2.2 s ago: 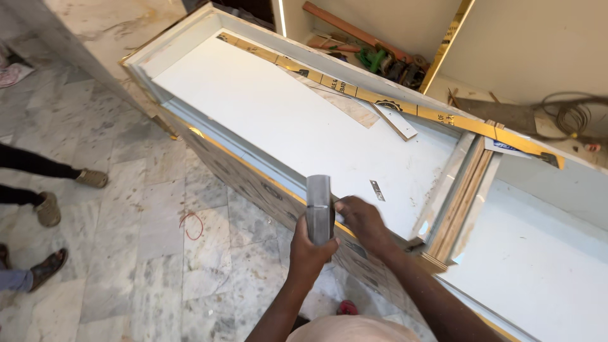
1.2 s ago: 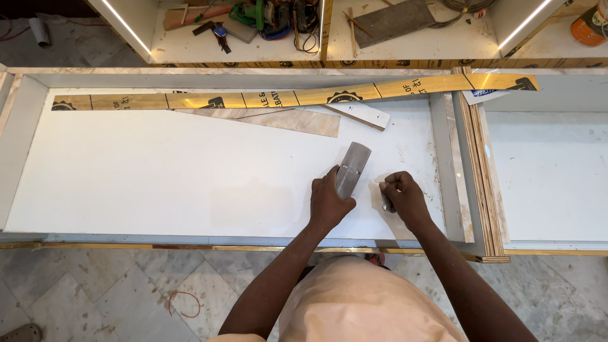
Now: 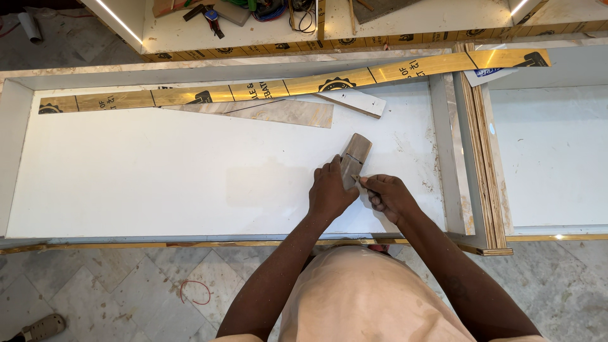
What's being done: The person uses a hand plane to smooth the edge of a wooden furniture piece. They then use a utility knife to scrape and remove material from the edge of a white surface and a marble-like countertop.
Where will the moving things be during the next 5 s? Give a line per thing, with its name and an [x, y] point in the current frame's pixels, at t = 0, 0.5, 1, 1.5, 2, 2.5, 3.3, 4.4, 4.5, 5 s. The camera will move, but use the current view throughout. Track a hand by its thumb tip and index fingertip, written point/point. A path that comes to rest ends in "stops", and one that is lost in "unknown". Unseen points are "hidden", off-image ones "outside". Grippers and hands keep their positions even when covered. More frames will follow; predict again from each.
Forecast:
small steel utility knife blade: [359, 181] [359, 185] [363, 176] [361, 172] [361, 170] [361, 172] [364, 184] [354, 196] [353, 200] [356, 183]
left hand: [354, 192]/[333, 157] [355, 193]/[335, 155] [356, 193]/[337, 156] [356, 194]/[337, 156] [356, 195]/[337, 156] [357, 199]/[338, 159] [346, 170]/[345, 158] [341, 169]/[342, 156] stops
right hand: [364, 177]/[366, 185] [362, 177]/[366, 184] [364, 177]/[367, 185] [364, 176]/[368, 184] [362, 176]/[365, 183] [364, 174]/[366, 182] [369, 185]/[367, 186] [357, 192]/[359, 201] [357, 192]/[358, 200] [360, 189]/[360, 196]

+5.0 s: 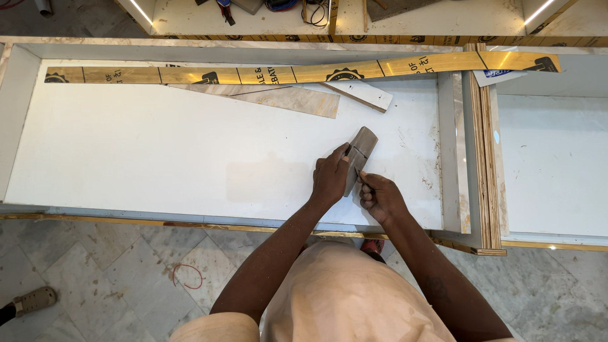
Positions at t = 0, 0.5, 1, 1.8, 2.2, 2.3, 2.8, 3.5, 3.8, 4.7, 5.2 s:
small steel utility knife blade: [358, 175] [353, 195] [358, 173] [357, 173] [359, 168] [358, 158] [357, 160] [357, 161] [358, 166] [360, 168] [355, 178]
right hand: [362, 182]/[361, 189] [360, 183]/[360, 190] [361, 180]/[359, 188] [361, 168]/[362, 178] [362, 166]/[364, 174] [363, 165]/[364, 174] [363, 165]/[363, 173] [361, 162]/[361, 169] [361, 162]/[361, 170] [362, 166]/[363, 175] [358, 177]/[359, 186]

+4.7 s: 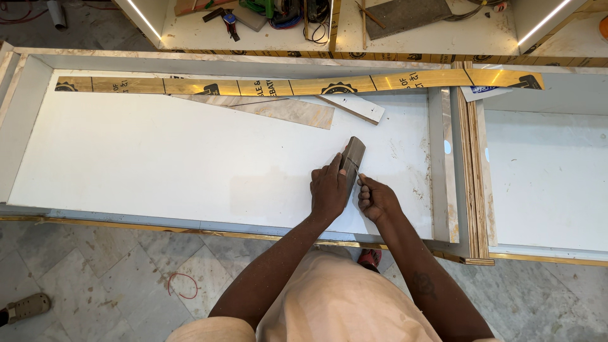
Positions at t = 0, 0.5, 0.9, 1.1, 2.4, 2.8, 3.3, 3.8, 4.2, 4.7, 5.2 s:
metal hand plane with red knob: [350, 168] [349, 168] [349, 168] [349, 167] [347, 167] [347, 168] [345, 170] [345, 169] [342, 178] stops
small steel utility knife blade: [359, 177] [354, 187] [353, 190] [356, 181] [345, 206] [346, 201] [351, 172] [355, 171] [364, 169] [356, 170] [352, 180]
right hand: [361, 176]/[362, 184] [357, 186]/[358, 195] [358, 185]/[358, 193] [359, 183]/[359, 191] [350, 204]/[352, 214] [350, 199]/[351, 209] [356, 173]/[356, 179] [359, 169]/[359, 175] [366, 169]/[363, 177] [358, 169]/[358, 179] [358, 176]/[358, 184]

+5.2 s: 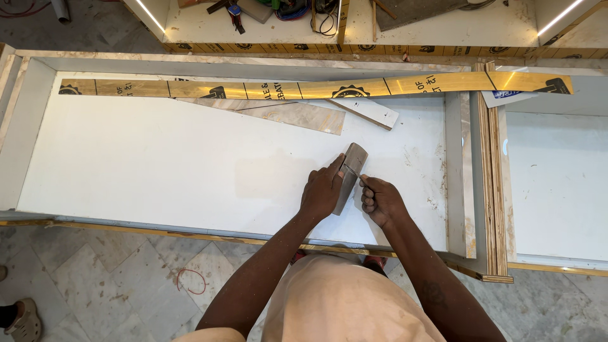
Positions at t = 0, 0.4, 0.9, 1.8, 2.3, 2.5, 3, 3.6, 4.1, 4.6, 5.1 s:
small steel utility knife blade: [359, 177] [357, 170] [361, 159] [365, 155] [364, 156] [363, 162] [363, 150] [369, 168] [365, 171] stops
right hand: [366, 173]/[365, 181] [362, 168]/[363, 177] [365, 161]/[365, 170] [369, 155]/[369, 163] [367, 157]/[367, 166] [366, 157]/[367, 165] [365, 148]/[366, 157] [376, 169]/[375, 176] [373, 169]/[374, 176] [367, 167]/[368, 175] [366, 167]/[368, 174]

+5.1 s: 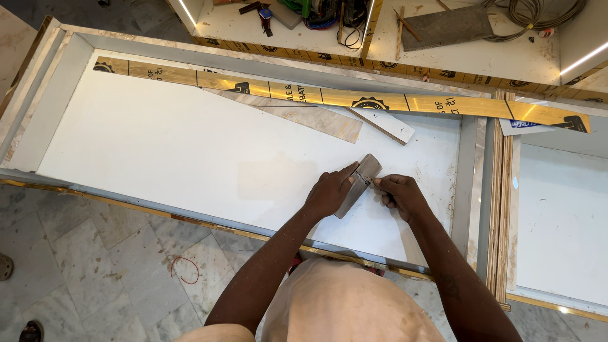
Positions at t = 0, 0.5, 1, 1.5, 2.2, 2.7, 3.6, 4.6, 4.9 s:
metal hand plane with red knob: [356, 185] [357, 184] [354, 172] [356, 174] [346, 174] [341, 182] [305, 186] [299, 185] [302, 179]
small steel utility knife blade: [371, 181] [391, 154] [391, 178] [385, 191] [339, 168] [330, 161] [291, 165] [288, 163] [287, 160]
left hand: [351, 180]/[355, 162] [350, 180]/[354, 163] [348, 183]/[351, 161] [354, 188]/[351, 167] [338, 193]/[347, 174] [344, 183]/[337, 170] [298, 182]/[301, 171] [292, 177]/[298, 169] [293, 171]/[298, 166]
right hand: [375, 179]/[376, 186] [392, 157]/[389, 164] [394, 181]/[392, 171] [389, 178]/[386, 181] [401, 171]/[402, 170] [363, 161]/[362, 158] [334, 168]/[329, 174] [328, 180]/[322, 183] [304, 197]/[305, 200]

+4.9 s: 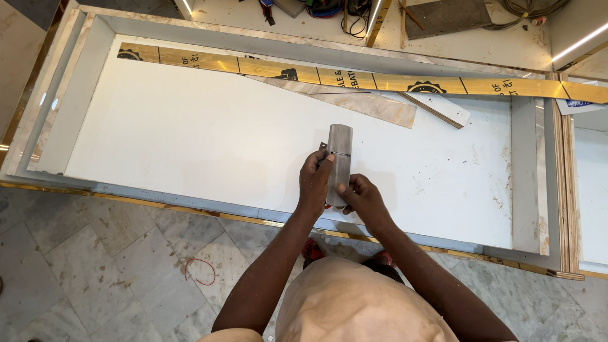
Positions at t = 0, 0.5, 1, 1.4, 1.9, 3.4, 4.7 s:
metal hand plane with red knob: [338, 165] [337, 167] [313, 154] [285, 158] [298, 157] [325, 163] [325, 163]
small steel utility knife blade: [322, 147] [320, 145] [296, 134] [265, 139] [281, 134] [279, 154] hidden
left hand: [331, 157]/[331, 152] [335, 159]/[327, 153] [311, 147]/[304, 143] [281, 152]/[274, 147] [297, 150]/[289, 144] [288, 172]/[287, 164] [188, 283]/[198, 270]
right hand: [343, 183]/[341, 187] [349, 183]/[339, 189] [323, 210]/[329, 180] [331, 197]/[340, 166] [387, 161]/[410, 136] [425, 172]/[426, 170] [191, 285]/[185, 269]

